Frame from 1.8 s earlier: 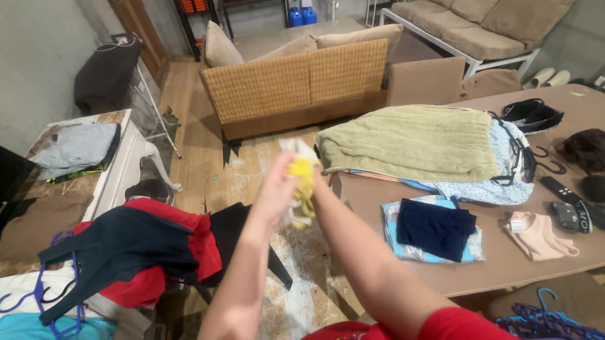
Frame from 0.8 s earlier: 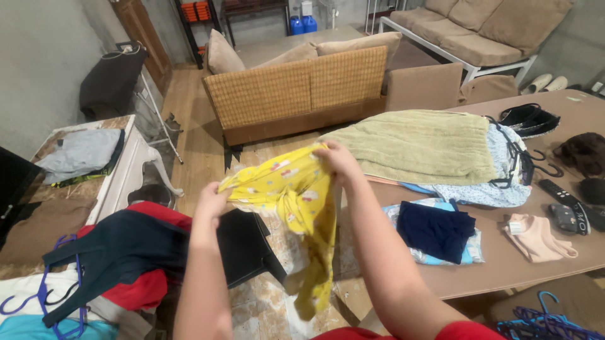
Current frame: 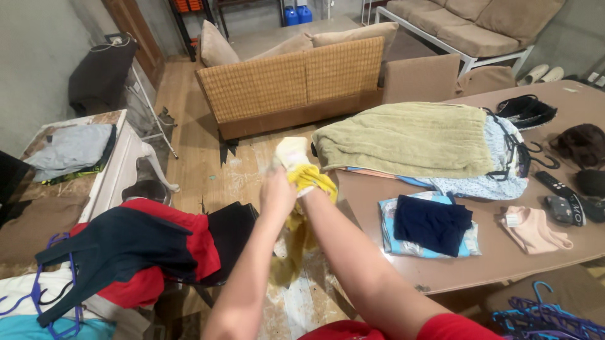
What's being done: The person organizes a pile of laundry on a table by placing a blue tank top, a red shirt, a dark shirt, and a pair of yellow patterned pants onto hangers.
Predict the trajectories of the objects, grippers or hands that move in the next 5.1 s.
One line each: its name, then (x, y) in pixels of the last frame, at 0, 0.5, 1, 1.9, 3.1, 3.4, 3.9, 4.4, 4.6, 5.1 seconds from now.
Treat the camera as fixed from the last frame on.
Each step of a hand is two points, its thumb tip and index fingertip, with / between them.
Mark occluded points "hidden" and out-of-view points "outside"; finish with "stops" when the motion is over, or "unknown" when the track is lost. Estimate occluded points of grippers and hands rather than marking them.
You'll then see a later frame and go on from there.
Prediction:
yellow patterned pants: (304, 189) (355, 238) (293, 233) (276, 217) (291, 208) (283, 194) (287, 188) (278, 179) (278, 207) (279, 208)
left hand: (297, 181)/(286, 172) (368, 283)/(386, 273) (244, 210)/(249, 209) (282, 171)/(283, 172) (246, 181)/(254, 181) (233, 168)/(237, 166) (231, 149)/(227, 147) (208, 160)/(217, 155) (218, 158)/(220, 162) (204, 143)/(212, 147)
right hand: (268, 168)/(262, 162) (284, 194)/(281, 188) (266, 193)/(259, 186) (282, 185)/(275, 176) (325, 166)/(323, 153) (331, 145)/(331, 139) (331, 135)/(330, 133) (318, 126)/(322, 124) (311, 159)/(313, 150) (319, 163)/(319, 158)

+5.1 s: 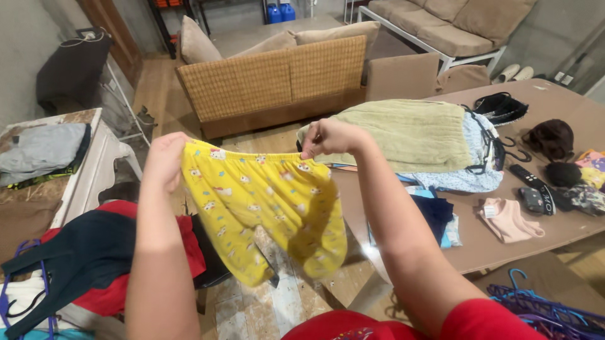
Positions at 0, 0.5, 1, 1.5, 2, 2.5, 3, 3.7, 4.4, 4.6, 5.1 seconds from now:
yellow patterned pants: (265, 206) (253, 200) (271, 192) (283, 191) (278, 190) (259, 173) (250, 179) (361, 66) (422, 96) (459, 49) (415, 259)
left hand: (186, 141)/(194, 145) (183, 131)/(191, 133) (218, 166)/(215, 154) (238, 142)/(226, 143) (264, 149)/(260, 128) (220, 133)/(220, 114) (164, 137)/(154, 111) outside (347, 10)/outside outside (348, 258)/(348, 260)
right hand: (304, 159)/(305, 154) (300, 173)/(303, 172) (315, 138)/(320, 127) (302, 127)/(310, 127) (289, 137)/(289, 140) (301, 173)/(290, 182) (298, 180)/(294, 174) (441, 77)/(441, 74) (483, 93)/(483, 95) (534, 67)/(531, 67) (447, 293)/(438, 280)

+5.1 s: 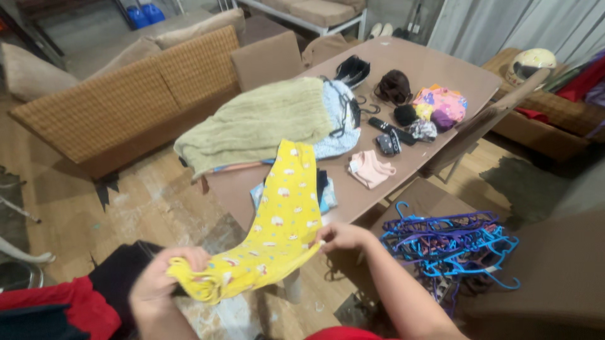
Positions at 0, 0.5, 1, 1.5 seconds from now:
yellow patterned pants: (274, 241) (281, 221) (298, 189) (296, 185)
left hand: (185, 275)/(195, 273) (206, 218)/(216, 204) (261, 190)/(247, 189) (269, 209)/(267, 210)
right hand: (321, 254)/(312, 246) (323, 248)/(317, 242) (329, 209)/(336, 204) (313, 221)/(312, 222)

